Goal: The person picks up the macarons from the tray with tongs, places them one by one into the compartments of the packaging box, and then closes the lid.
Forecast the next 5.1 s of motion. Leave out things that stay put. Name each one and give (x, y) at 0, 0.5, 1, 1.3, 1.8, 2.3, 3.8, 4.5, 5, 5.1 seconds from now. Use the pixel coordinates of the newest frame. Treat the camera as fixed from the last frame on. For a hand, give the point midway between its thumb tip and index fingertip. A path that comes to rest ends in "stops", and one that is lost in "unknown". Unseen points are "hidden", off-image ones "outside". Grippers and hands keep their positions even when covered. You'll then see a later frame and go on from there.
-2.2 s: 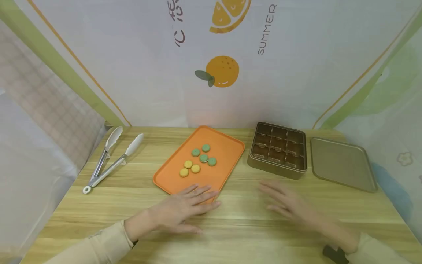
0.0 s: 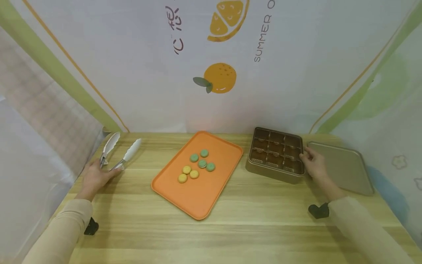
white-tipped metal tongs: (111, 161) (111, 162) (115, 164) (124, 166) (137, 180) (144, 190) (151, 189) (196, 169) (224, 160) (227, 158)
yellow macaron: (183, 178) (183, 178) (183, 178) (183, 178) (183, 178) (183, 178) (187, 174) (227, 158) (252, 152) (254, 152)
left hand: (108, 169) (108, 166) (111, 165) (120, 167) (135, 181) (144, 193) (151, 190) (195, 171) (222, 163) (225, 162)

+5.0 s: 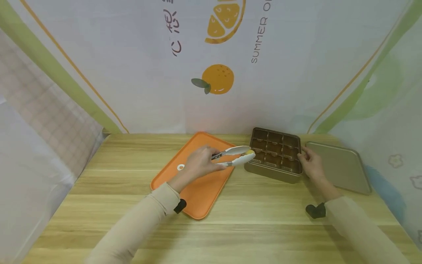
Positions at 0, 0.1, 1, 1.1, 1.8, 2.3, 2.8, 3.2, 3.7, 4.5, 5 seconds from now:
white-tipped metal tongs: (222, 160) (225, 158) (237, 154) (238, 154) (238, 155) (222, 159) (176, 175) (152, 183) (150, 183) (152, 181) (151, 178)
yellow macaron: (250, 153) (253, 152) (260, 153) (260, 153) (256, 157) (253, 160) stops
left hand: (221, 163) (224, 162) (236, 160) (236, 160) (235, 161) (220, 165) (176, 176) (152, 185) (148, 184) (151, 182) (151, 179)

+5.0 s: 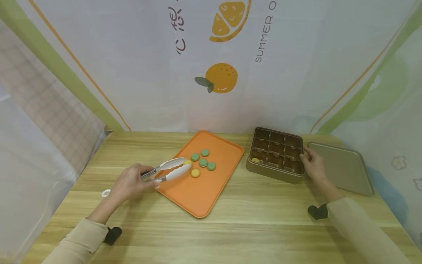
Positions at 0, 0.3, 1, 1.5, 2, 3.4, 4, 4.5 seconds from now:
white-tipped metal tongs: (153, 177) (171, 168) (241, 159) (252, 158) (257, 157) (184, 177) (164, 185) (165, 185)
yellow macaron: (187, 163) (204, 156) (270, 155) (277, 157) (279, 158) (272, 165) stops
left hand: (153, 177) (169, 170) (238, 164) (249, 162) (252, 163) (184, 179) (163, 186) (164, 187)

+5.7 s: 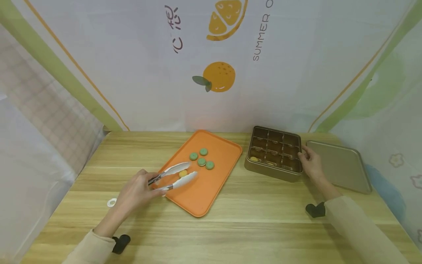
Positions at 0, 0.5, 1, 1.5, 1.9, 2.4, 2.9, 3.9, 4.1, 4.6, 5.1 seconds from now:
white-tipped metal tongs: (160, 183) (150, 189) (150, 188) (152, 188) (180, 172) (240, 159) (265, 160) (272, 161) (272, 161) (244, 166) (182, 170)
yellow macaron: (183, 173) (183, 173) (184, 173) (186, 173) (213, 158) (270, 152) (291, 158) hidden hidden (287, 167) (287, 167)
left hand: (158, 184) (149, 189) (150, 189) (153, 187) (180, 174) (237, 161) (262, 162) (266, 167) (266, 167) (241, 168) (181, 171)

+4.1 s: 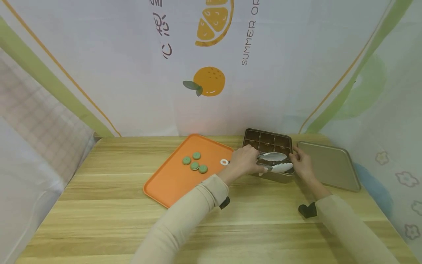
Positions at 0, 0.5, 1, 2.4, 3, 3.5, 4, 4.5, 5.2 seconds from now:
white-tipped metal tongs: (263, 162) (236, 168) (174, 174) (159, 172) (159, 171) (185, 159) (208, 152) (216, 151) (228, 148)
green macaron: (187, 160) (187, 160) hidden (187, 159) (187, 156) (213, 145) (234, 140) (243, 139) (252, 141)
left hand: (258, 169) (233, 170) (174, 175) (157, 173) (157, 172) (183, 160) (207, 154) (215, 152) (225, 153)

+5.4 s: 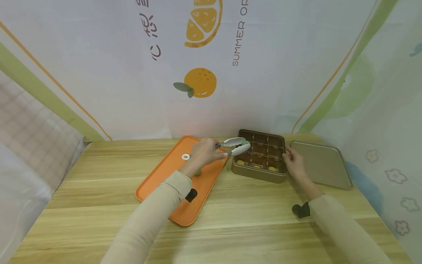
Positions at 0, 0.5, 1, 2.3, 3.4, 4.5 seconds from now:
white-tipped metal tongs: (223, 150) (224, 150) (202, 155) (156, 181) (157, 179) (188, 160)
green macaron: (246, 143) (245, 147) (243, 152) stops
green macaron: (188, 168) (188, 168) (188, 168) (188, 168) (188, 168) (218, 148)
left hand: (219, 156) (219, 156) (202, 157) (155, 181) (156, 180) (187, 162)

